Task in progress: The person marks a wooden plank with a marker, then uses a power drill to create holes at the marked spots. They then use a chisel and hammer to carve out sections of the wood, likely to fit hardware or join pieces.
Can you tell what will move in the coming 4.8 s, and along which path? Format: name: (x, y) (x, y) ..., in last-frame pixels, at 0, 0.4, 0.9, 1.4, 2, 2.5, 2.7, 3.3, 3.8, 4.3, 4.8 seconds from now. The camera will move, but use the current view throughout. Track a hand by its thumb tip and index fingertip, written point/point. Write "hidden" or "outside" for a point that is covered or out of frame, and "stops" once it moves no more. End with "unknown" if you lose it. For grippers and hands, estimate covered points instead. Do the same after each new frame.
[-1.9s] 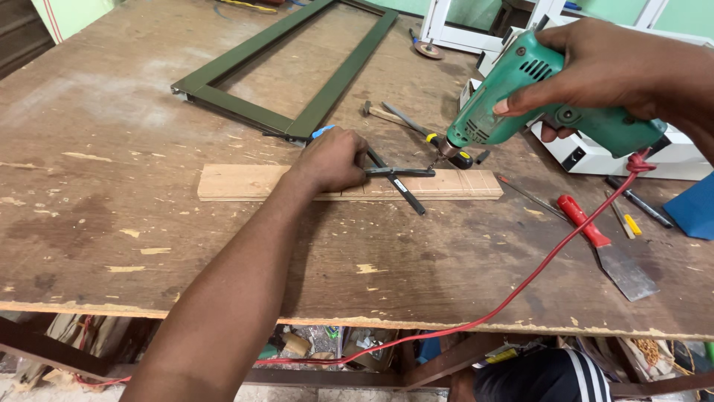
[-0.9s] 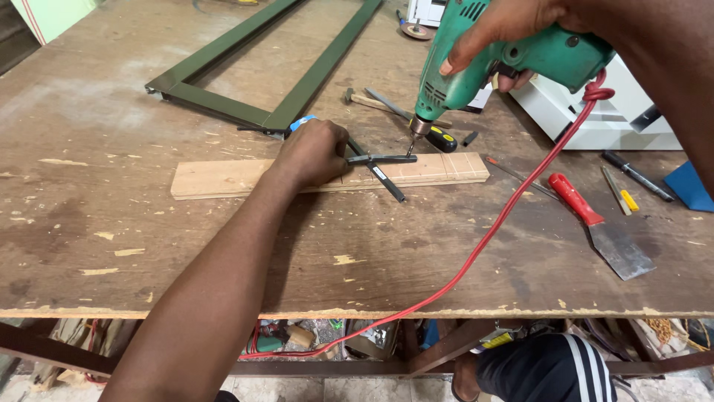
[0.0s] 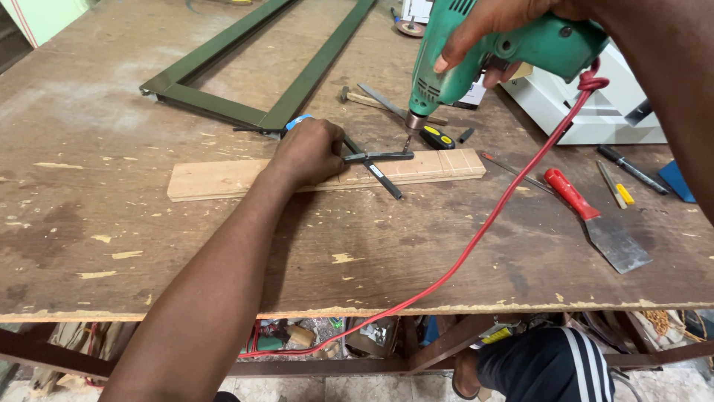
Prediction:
green power drill with red cord: (474, 42) (461, 42) (453, 46) (446, 43) (468, 58) (452, 55) (442, 53) (540, 117) (549, 191) (546, 189) (491, 175)
right hand: (451, 74)/(471, 58) (446, 72)/(462, 69) (456, 81)/(479, 77) (456, 86)/(474, 70) (460, 88)/(463, 71) (459, 88)/(469, 71) (462, 90)/(475, 60) (565, 123)/(582, 102) (570, 174)/(570, 171) (568, 193)/(594, 231) (525, 135)/(540, 137)

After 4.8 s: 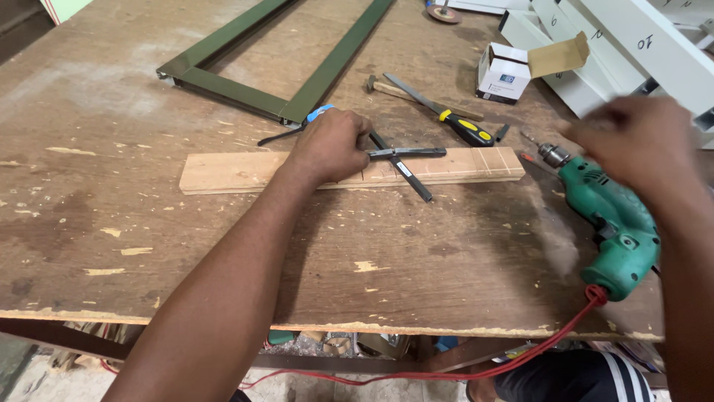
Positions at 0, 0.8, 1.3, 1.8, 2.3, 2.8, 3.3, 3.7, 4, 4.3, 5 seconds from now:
short black metal piece: (502, 132) (468, 80) (391, 141) (399, 128) (473, 121) (478, 115) (482, 109) (473, 127) (466, 140) (460, 152) (452, 163)
left hand: (356, 154)/(358, 148) (355, 152)/(352, 148) (359, 158)/(356, 152) (357, 151)/(358, 148) (360, 150)/(364, 151) (378, 150)/(385, 139) (403, 167)/(415, 146) (402, 168)/(417, 158) (395, 167)/(419, 155) stops
right hand: (577, 135)/(594, 138) (472, 110)/(480, 78) (395, 167)/(380, 94) (408, 149)/(395, 88) (447, 146)/(450, 132) (444, 154)/(438, 142) (458, 134)/(456, 121) (480, 127)/(465, 119) (467, 141)/(470, 135) (463, 165)/(465, 150) (459, 182)/(456, 148)

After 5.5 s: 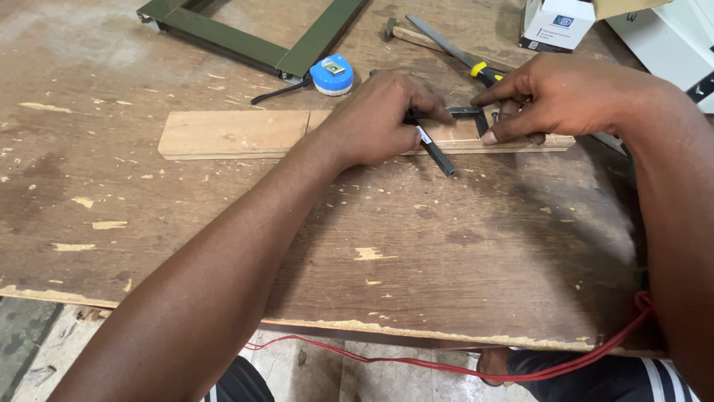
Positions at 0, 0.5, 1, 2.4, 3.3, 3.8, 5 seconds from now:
green power drill with red cord: (639, 166) (639, 166) (639, 166) (639, 166) (639, 166) (639, 166) (676, 194)
short black metal piece: (482, 123) (478, 121) (467, 125) (462, 125) stops
right hand: (484, 144)/(488, 104) (479, 144)/(481, 101) (470, 145)/(468, 101) (497, 121)/(503, 118) (590, 75)/(601, 66) (581, 85)/(594, 74) (693, 195)/outside

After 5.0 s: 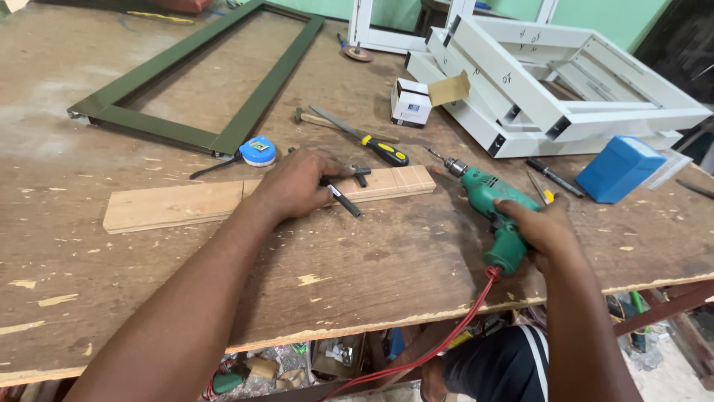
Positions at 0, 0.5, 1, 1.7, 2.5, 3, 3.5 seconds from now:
green power drill with red cord: (498, 208) (499, 204) (500, 202) (510, 171) (477, 103) (469, 94) (467, 96)
right hand: (501, 205)/(553, 199) (491, 214)/(573, 207) (510, 203)/(524, 214) (533, 175)/(508, 166) (458, 131)/(482, 84) (458, 127)/(486, 76) (458, 126)/(493, 79)

